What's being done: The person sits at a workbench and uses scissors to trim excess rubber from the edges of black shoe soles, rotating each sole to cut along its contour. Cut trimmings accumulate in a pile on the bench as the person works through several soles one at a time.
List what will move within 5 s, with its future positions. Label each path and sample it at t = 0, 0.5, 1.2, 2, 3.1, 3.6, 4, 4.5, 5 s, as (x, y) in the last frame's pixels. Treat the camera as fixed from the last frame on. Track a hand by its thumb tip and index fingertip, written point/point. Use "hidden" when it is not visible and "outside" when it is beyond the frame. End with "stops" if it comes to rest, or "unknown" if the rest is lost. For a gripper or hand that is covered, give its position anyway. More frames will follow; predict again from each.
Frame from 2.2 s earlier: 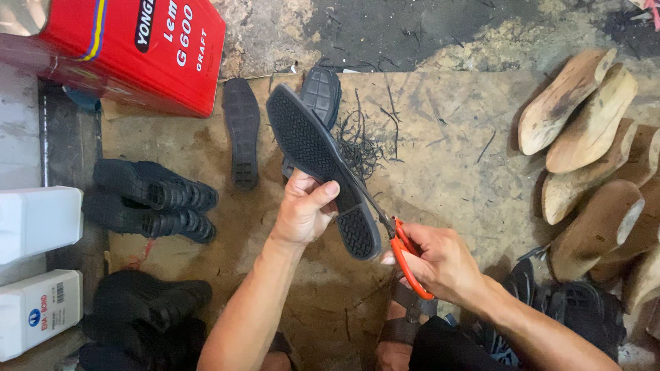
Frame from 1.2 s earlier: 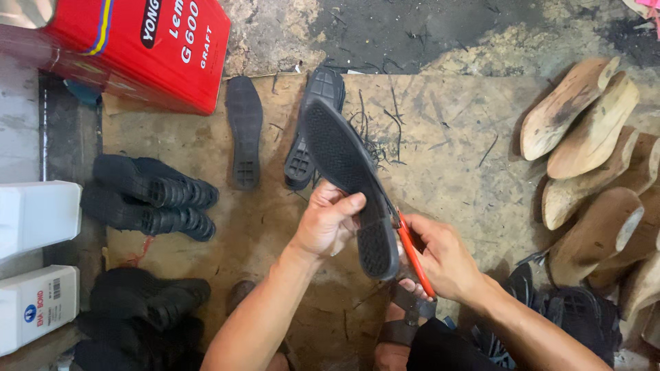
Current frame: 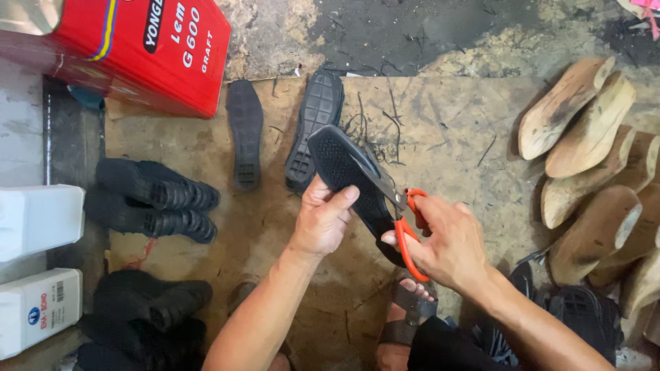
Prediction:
orange-handled scissors: (400, 207) (408, 212) (409, 212) (414, 214) (412, 220) (420, 206) (475, 170) (418, 212) (411, 217)
black rubber shoe sole: (359, 191) (361, 193) (366, 201) (340, 193) (335, 204) (365, 218) (420, 187) (299, 148) (305, 156)
left hand: (353, 190)/(351, 166) (353, 193)/(354, 171) (362, 202)/(368, 183) (328, 191)/(339, 174) (323, 203)/(337, 189) (355, 218)/(372, 201) (393, 240)/(408, 236) (320, 174)/(318, 149) (323, 181)/(322, 160)
right hand: (387, 241)/(410, 205) (397, 243)/(429, 233) (398, 240)/(421, 228) (408, 246)/(425, 222) (412, 255)/(430, 234) (407, 240)/(412, 222) (436, 207)/(442, 195) (406, 240)/(424, 221) (400, 250)/(431, 235)

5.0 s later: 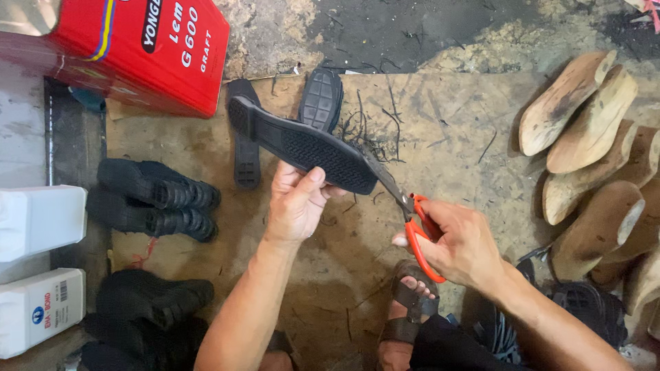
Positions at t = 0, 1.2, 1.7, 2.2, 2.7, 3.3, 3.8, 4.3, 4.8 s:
orange-handled scissors: (408, 208) (412, 211) (400, 213) (399, 218) (399, 219) (395, 220) (398, 215) (405, 213) (397, 207)
black rubber shoe sole: (301, 146) (310, 155) (314, 163) (324, 174) (323, 171) (348, 190) (359, 197) (361, 191) (350, 181)
left hand: (319, 172)/(318, 150) (310, 170)/(314, 148) (331, 185)/(325, 153) (339, 200)/(342, 173) (320, 173)/(320, 146) (347, 189)/(346, 170) (358, 193)/(361, 175) (344, 180)/(360, 168) (325, 169)/(350, 159)
right hand: (397, 241)/(428, 226) (405, 243)/(426, 226) (396, 246)/(413, 225) (395, 248)/(404, 226) (394, 248)/(410, 229) (390, 248)/(399, 242) (393, 242)/(401, 217) (397, 237)/(407, 228) (390, 236)/(402, 218)

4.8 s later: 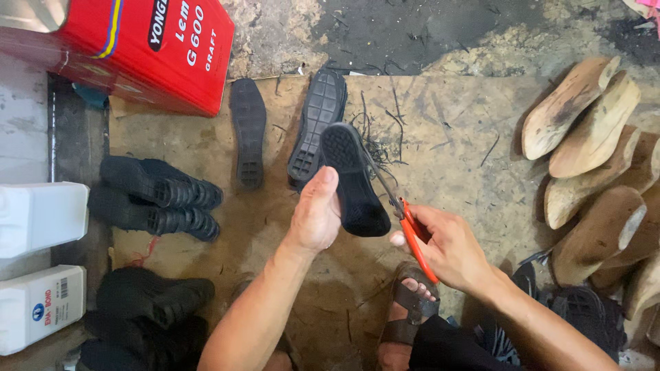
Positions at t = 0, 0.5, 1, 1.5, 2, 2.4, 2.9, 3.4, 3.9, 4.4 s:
orange-handled scissors: (400, 210) (401, 215) (407, 200) (422, 212) (423, 208) (412, 208) (404, 209) (403, 193) (429, 180) (386, 173)
black rubber shoe sole: (354, 183) (355, 185) (382, 201) (359, 200) (302, 165) (244, 129) (243, 129) (260, 127) (244, 113) (244, 113)
black rubber shoe sole: (317, 124) (317, 124) (317, 124) (317, 124) (317, 124) (317, 124) (317, 124) (317, 124) (317, 124) (304, 104)
left hand: (329, 171)/(354, 162) (331, 172)/(339, 152) (364, 193)/(373, 182) (348, 194)/(359, 177) (289, 175)/(287, 147) (233, 158)/(242, 146) (263, 170)/(248, 137) (277, 185)/(266, 142) (303, 129)/(290, 116) (310, 145)/(294, 120)
right hand: (393, 239)/(405, 222) (394, 241)/(408, 229) (393, 229)/(414, 200) (415, 250)/(437, 229) (422, 235)/(445, 226) (407, 234)/(428, 224) (401, 233)/(422, 225) (401, 217)/(425, 215) (427, 198)/(432, 197) (387, 193)/(396, 181)

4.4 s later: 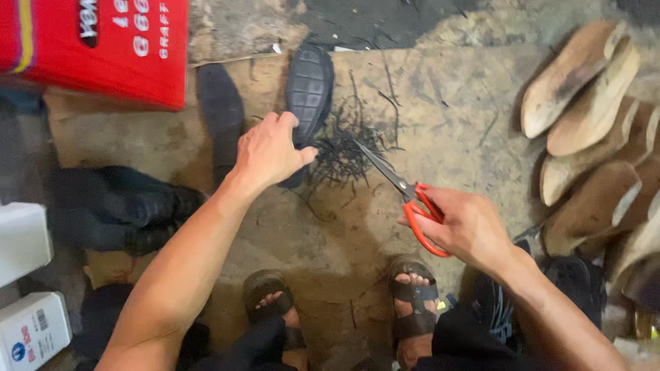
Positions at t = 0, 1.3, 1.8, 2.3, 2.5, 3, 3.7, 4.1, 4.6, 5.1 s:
orange-handled scissors: (408, 193) (391, 223) (389, 239) (386, 230) (381, 234) (383, 241) (384, 233) (392, 232) (401, 209) (391, 221)
black rubber shoe sole: (304, 108) (290, 171) (268, 165) (281, 163) (288, 165) (304, 176) (324, 184) (345, 196) (338, 190) (332, 190)
left hand: (313, 155)/(292, 126) (317, 200)/(320, 178) (299, 207)/(302, 181) (301, 198)/(297, 173) (316, 200)/(313, 176) (308, 198)/(315, 183) (334, 206)/(339, 192) (350, 216)/(355, 200) (345, 211)/(350, 197) (318, 199)/(321, 172)
right hand: (412, 217)/(419, 200) (379, 260)/(390, 218) (388, 272)/(407, 259) (387, 265)/(395, 239) (380, 269)/(392, 245) (382, 266)/(383, 257) (380, 262)/(375, 241) (388, 249)/(379, 239) (398, 241)/(387, 231) (384, 251)/(401, 233)

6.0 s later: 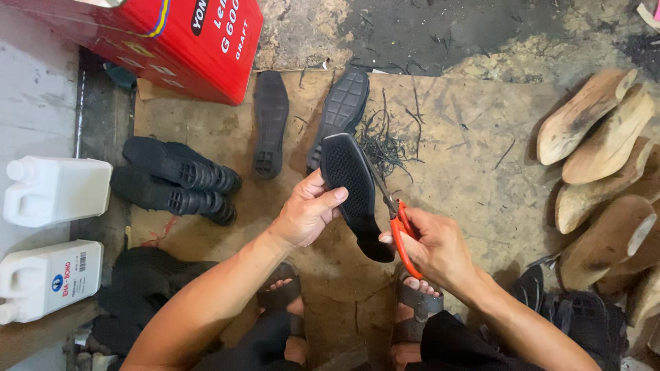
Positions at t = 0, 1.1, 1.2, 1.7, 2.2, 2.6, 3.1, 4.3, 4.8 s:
orange-handled scissors: (394, 209) (397, 200) (399, 202) (400, 215) (434, 170) (436, 166) (386, 192) (393, 208) (392, 200)
black rubber shoe sole: (356, 196) (343, 188) (342, 190) (323, 191) (375, 197) (365, 175) (316, 137) (290, 131) (317, 146)
left hand: (343, 192)/(351, 169) (332, 191)/(342, 178) (330, 191)/(342, 178) (312, 192)/(327, 180) (358, 213)/(368, 182) (351, 196)/(382, 177) (319, 158)/(322, 143) (301, 158)/(312, 143) (326, 177)/(337, 165)
right hand: (385, 236)/(400, 231) (389, 234)/(412, 221) (392, 235)/(414, 219) (400, 247)/(421, 235) (405, 203)/(411, 199) (404, 212)/(406, 202) (371, 224)/(389, 193) (388, 239)/(406, 233) (384, 231)/(410, 218)

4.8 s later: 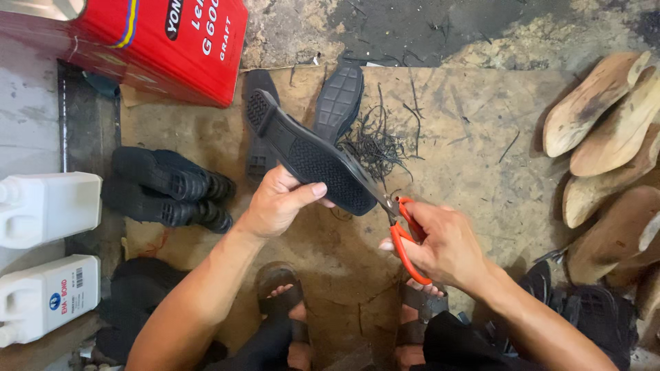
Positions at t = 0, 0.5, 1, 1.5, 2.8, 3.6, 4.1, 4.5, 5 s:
orange-handled scissors: (392, 210) (398, 214) (393, 219) (390, 224) (394, 232) (393, 220) (395, 229) (397, 225) (393, 221)
black rubber shoe sole: (309, 157) (333, 171) (309, 159) (319, 170) (341, 191) (341, 208) (324, 201) stops
left hand: (321, 189)/(332, 176) (343, 215)/(357, 192) (313, 177)/(314, 151) (322, 190)/(326, 164) (317, 175)/(326, 154) (336, 208)/(347, 181) (321, 210)/(336, 176) (311, 205)/(329, 169) (314, 205)/(331, 167)
right hand: (384, 244)/(412, 228) (385, 243)/(394, 233) (382, 250)/(409, 235) (382, 255)/(411, 244) (380, 254)/(388, 245) (383, 260)/(411, 240) (389, 267)/(427, 250) (395, 260)/(430, 244) (393, 255)/(421, 238)

